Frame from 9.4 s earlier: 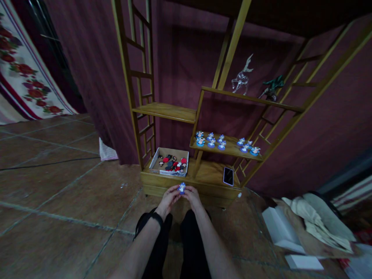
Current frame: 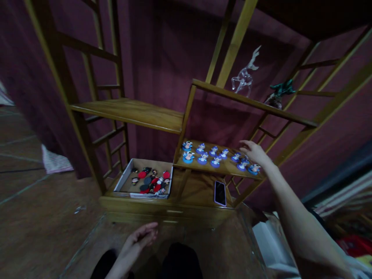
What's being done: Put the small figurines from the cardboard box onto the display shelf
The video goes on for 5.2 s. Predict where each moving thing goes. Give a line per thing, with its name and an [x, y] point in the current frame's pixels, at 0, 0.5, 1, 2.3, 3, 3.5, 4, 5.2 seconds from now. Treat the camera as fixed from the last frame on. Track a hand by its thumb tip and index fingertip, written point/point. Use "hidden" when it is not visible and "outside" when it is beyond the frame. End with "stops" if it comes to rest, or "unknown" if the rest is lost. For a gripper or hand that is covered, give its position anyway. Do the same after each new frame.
white and purple figurine with red base: hidden hidden hidden hidden hidden hidden [144, 189] [158, 181]
left hand: [154, 233]/[155, 226] [132, 188]/[128, 183] [118, 184]/[113, 179] [116, 180]/[113, 175] [117, 180]/[115, 174] [123, 177]/[124, 173] [123, 178]/[124, 173] [146, 180]/[146, 180]
right hand: [241, 149]/[239, 142] [159, 193]/[155, 193] [152, 189]/[152, 186] [157, 192]/[153, 196] [159, 184]/[156, 180] [155, 182]/[157, 178] [140, 196]/[144, 188] [154, 184]/[156, 178]

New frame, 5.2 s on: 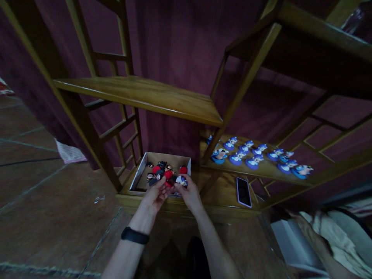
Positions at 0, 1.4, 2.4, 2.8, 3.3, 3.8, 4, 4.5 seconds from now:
left hand: [167, 180]/[167, 180] [172, 181]/[172, 181] [172, 185]/[173, 184] [173, 186]/[172, 183] [173, 185]/[170, 182] [172, 185]/[169, 183] [173, 185]/[171, 183] [174, 187]/[172, 186]

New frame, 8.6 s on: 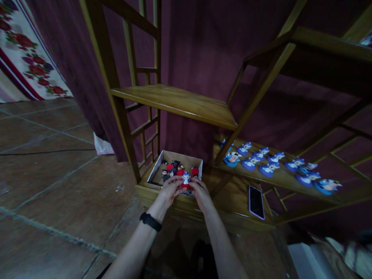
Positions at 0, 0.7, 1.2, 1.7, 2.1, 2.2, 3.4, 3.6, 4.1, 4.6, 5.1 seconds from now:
white and purple figurine with red base: [186, 180] [186, 181] [189, 179] [188, 181] [186, 178] [187, 178] [185, 177] [182, 185] [193, 236] [195, 251] [193, 251]
left hand: [184, 181]/[183, 178] [187, 184]/[183, 182] [186, 181]/[185, 180] [186, 182]/[185, 181] [183, 180]/[181, 177] [184, 179]/[180, 176] [185, 181]/[181, 180] [185, 191]/[179, 188] [195, 251]/[188, 240] [200, 270]/[191, 254] [198, 270]/[188, 257]
right hand: [190, 183]/[188, 180] [187, 185]/[187, 184] [193, 180]/[191, 179] [192, 182]/[192, 182] [189, 181]/[189, 178] [189, 181]/[188, 178] [188, 185]/[187, 179] [187, 192]/[186, 186] [202, 245]/[197, 240] [203, 254]/[199, 249] [198, 254]/[199, 250]

